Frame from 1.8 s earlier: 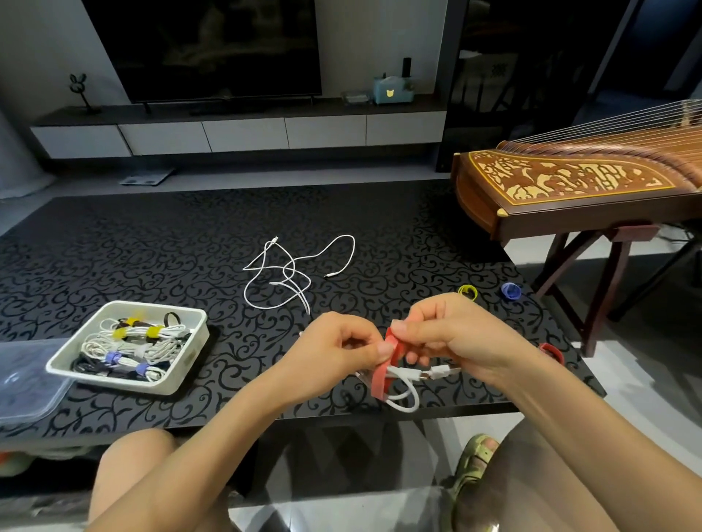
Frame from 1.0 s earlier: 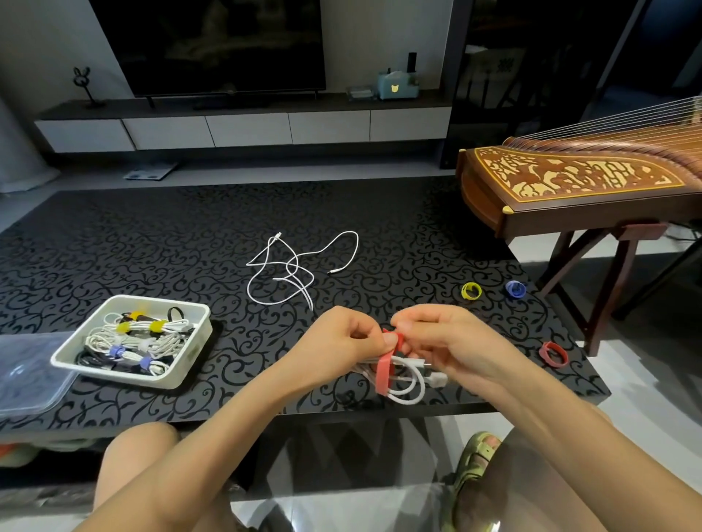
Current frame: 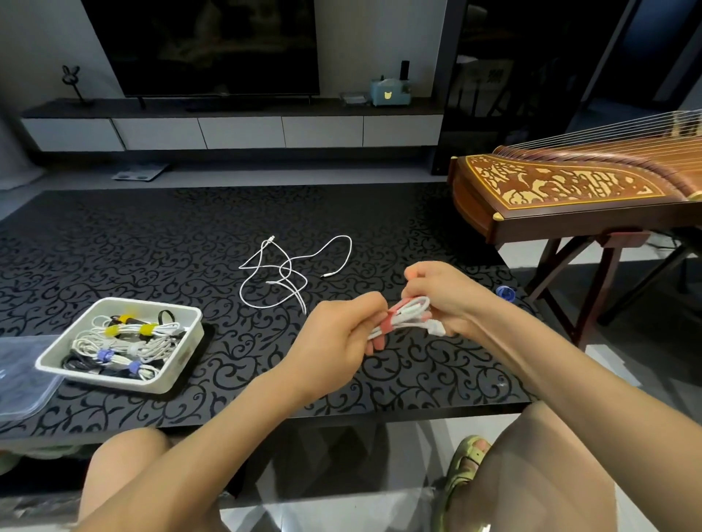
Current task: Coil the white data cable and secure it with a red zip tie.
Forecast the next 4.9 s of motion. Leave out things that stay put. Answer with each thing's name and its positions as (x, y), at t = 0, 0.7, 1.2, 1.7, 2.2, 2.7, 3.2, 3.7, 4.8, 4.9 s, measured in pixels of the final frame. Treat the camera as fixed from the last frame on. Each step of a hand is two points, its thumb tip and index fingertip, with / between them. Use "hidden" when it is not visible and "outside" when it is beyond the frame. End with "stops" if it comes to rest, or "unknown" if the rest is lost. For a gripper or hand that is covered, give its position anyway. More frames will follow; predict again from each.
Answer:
white data cable: (399, 316) (374, 354) (386, 328) (369, 344) (383, 336) (382, 327) (394, 321) (428, 313) (131, 321) (114, 321)
red hook-and-loop tie: (391, 318) (390, 357) (383, 355) (401, 335) (398, 316) (389, 320) (396, 316) (408, 323) (161, 326) (146, 326)
left hand: (378, 309)/(379, 333) (385, 338)/(387, 349) (375, 322)/(378, 331) (382, 338)/(381, 349) (394, 309)/(393, 332) (386, 323)/(386, 335) (382, 317)/(375, 331) (386, 342)/(390, 324) unknown
right hand: (412, 299)/(422, 286) (391, 369)/(381, 354) (374, 372)/(365, 362) (395, 342)/(366, 332) (396, 320)/(382, 316) (392, 331)/(385, 358) (398, 318)/(391, 343) (401, 326)/(401, 331) (233, 318)/(251, 340) (239, 324)/(256, 345)

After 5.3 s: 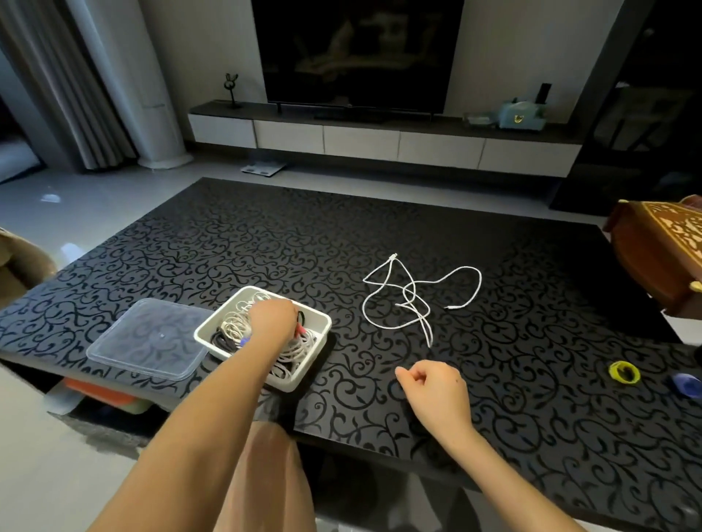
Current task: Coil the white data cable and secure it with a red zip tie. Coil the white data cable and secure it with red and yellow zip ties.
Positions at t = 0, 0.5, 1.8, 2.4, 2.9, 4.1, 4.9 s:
white data cable: (304, 335) (341, 354) stops
white data cable: (410, 293) (410, 293) (480, 362) (496, 322) (533, 360) (532, 301) (490, 320)
left hand: (289, 326)/(282, 326) (403, 316)/(388, 312) (433, 293)/(419, 314) (549, 200)/(549, 268) (492, 219)/(507, 257) (421, 161)/(411, 204) (543, 253)/(565, 292)
right hand: (397, 364)/(415, 393) (570, 378)/(570, 383) (568, 341)/(574, 290) (623, 171)/(580, 200) (603, 235)/(637, 251) (578, 324)/(571, 341) (537, 237)/(542, 243)

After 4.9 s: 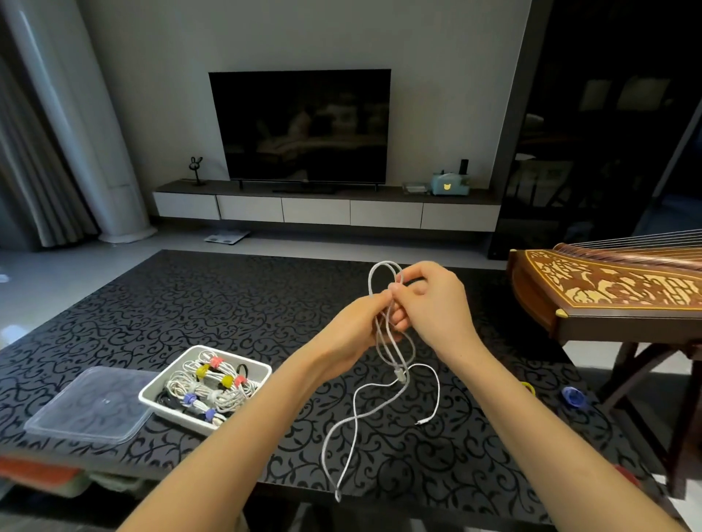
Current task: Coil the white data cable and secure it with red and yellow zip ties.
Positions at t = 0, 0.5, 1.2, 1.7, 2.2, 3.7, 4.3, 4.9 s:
white data cable: (393, 351) (376, 327) (307, 322) (387, 346) (381, 351) (384, 341) (365, 357) (373, 353)
left hand: (397, 292)/(408, 317) (359, 260)/(377, 280) (329, 233)/(327, 255) (415, 341)/(404, 343) (381, 331)/(391, 339) (419, 321)/(408, 328) (395, 356)/(388, 354) (380, 300)/(400, 331)
right hand: (393, 281)/(395, 285) (393, 278)/(377, 285) (433, 348)/(425, 366) (401, 268)/(385, 290) (399, 292)/(399, 306) (391, 309)/(414, 307) (436, 285)/(433, 284) (394, 315)/(395, 343)

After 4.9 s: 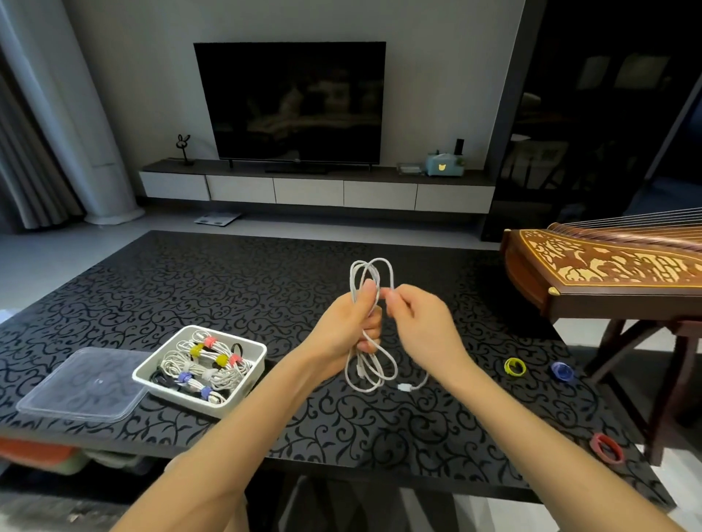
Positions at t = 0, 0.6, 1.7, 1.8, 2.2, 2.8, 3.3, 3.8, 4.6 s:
white data cable: (369, 329) (335, 294) (399, 351) (404, 355) (418, 385) (401, 366) (416, 385) (369, 376) (365, 390)
red hook-and-loop tie: (607, 448) (607, 448) (607, 448) (607, 448) (607, 448) (607, 448) (544, 417) (401, 391) (367, 350)
left hand: (376, 276)/(395, 307) (314, 254)/(332, 274) (414, 361)/(422, 360) (415, 367)/(420, 369) (427, 401)/(430, 409) (408, 337)/(407, 360) (422, 353)/(425, 379) (399, 363)/(400, 386) (380, 379)/(385, 394)
right hand: (390, 291)/(391, 319) (395, 335)/(379, 338) (403, 332)/(420, 312) (407, 341)/(416, 295) (432, 367)/(428, 372) (562, 386)/(564, 387) (547, 426)/(534, 417) (394, 389)/(392, 369) (375, 354)/(370, 357)

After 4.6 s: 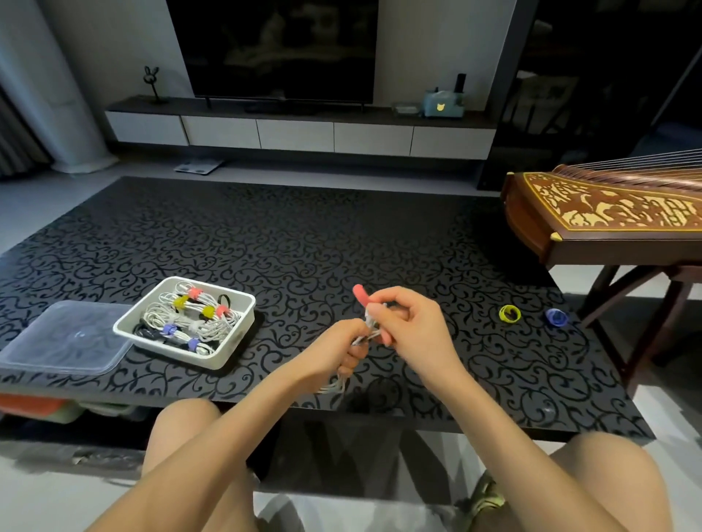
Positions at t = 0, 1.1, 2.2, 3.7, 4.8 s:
white data cable: (360, 340) (400, 303) (428, 372) (433, 361) (443, 363)
red hook-and-loop tie: (363, 297) (416, 321) (443, 361) (451, 352) (489, 326)
left hand: (376, 328)/(381, 344) (384, 288)/(389, 303) (435, 340)/(423, 366) (414, 341)/(407, 348) (456, 329)/(447, 357)
right hand: (371, 303)/(365, 307) (405, 345)/(399, 350) (427, 326)/(432, 334) (426, 307)/(436, 329) (448, 274)/(453, 307)

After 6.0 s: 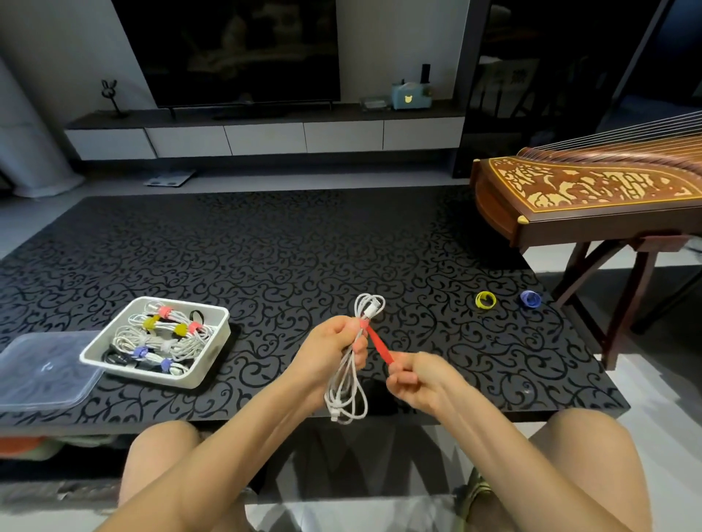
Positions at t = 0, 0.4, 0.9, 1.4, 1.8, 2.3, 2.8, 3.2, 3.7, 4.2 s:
white data cable: (353, 360) (359, 339) (361, 348) (364, 358) (360, 353) (393, 300) (407, 290) (400, 364) (430, 332) (375, 289)
red hook-and-loop tie: (377, 342) (381, 359) (391, 332) (386, 317) (382, 313) (387, 303) (399, 298) hidden hidden hidden
yellow hook-and-loop tie: (485, 299) (485, 299) (485, 299) (485, 299) (485, 299) (485, 299) (485, 299) (485, 299) (485, 299) (465, 302)
left hand: (361, 322)/(362, 336) (370, 323)/(362, 341) (389, 356)/(382, 357) (383, 319)/(389, 335) (378, 314)/(371, 336) (367, 317)/(371, 333) (388, 334)/(396, 295) (420, 331)/(431, 340) (438, 327)/(443, 309) (395, 295)/(383, 300)
right hand: (396, 373)/(378, 356) (390, 381)/(370, 382) (391, 345)/(373, 332) (401, 322)/(382, 310) (392, 323)/(376, 333) (384, 296)/(393, 348) (394, 289)/(414, 337) (409, 319)/(403, 331) (402, 329)/(416, 341) (472, 306)/(479, 312)

